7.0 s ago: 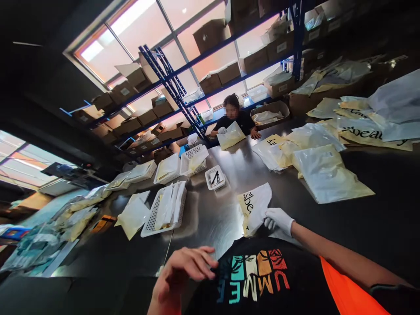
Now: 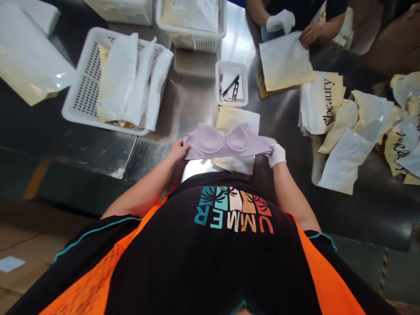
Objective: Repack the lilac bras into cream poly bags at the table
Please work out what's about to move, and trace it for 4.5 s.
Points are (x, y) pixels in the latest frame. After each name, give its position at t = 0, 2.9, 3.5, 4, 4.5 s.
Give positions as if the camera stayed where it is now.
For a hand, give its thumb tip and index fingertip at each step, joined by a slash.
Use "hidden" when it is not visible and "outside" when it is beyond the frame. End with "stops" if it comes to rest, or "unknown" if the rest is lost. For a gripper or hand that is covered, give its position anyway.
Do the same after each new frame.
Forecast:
lilac bra: (226, 144) (227, 160) (229, 158) (228, 155) (230, 159)
right hand: (270, 144)/(270, 143) (291, 162)/(296, 158) unknown

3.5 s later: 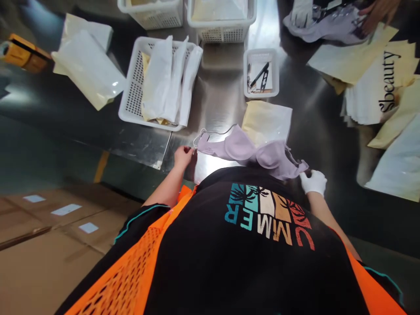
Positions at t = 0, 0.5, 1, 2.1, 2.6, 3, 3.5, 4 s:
lilac bra: (255, 154) (254, 151) (256, 156) (258, 155) (257, 153) (256, 153) (251, 151) (243, 150)
left hand: (194, 149)/(190, 150) (197, 139)/(192, 138) (199, 153)/(196, 149) (193, 134)/(196, 134) (250, 162)/(256, 156) (246, 160)/(251, 153) (228, 135)/(224, 134) (213, 133)/(207, 133)

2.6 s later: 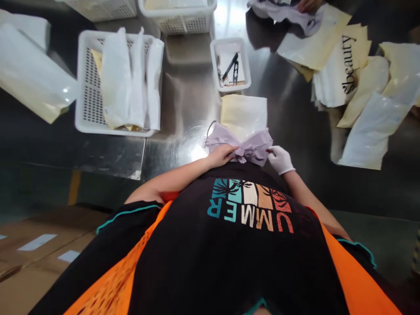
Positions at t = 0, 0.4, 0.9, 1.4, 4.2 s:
lilac bra: (240, 147) (239, 147) (233, 146) (225, 146) (236, 144)
left hand: (234, 157)/(239, 150) (230, 155)/(234, 148) (207, 133)/(203, 132) (190, 133)/(185, 133) (232, 160)/(242, 147)
right hand: (267, 153)/(263, 152) (263, 154)/(266, 152) (243, 148)/(242, 148) (248, 138)/(250, 135) unknown

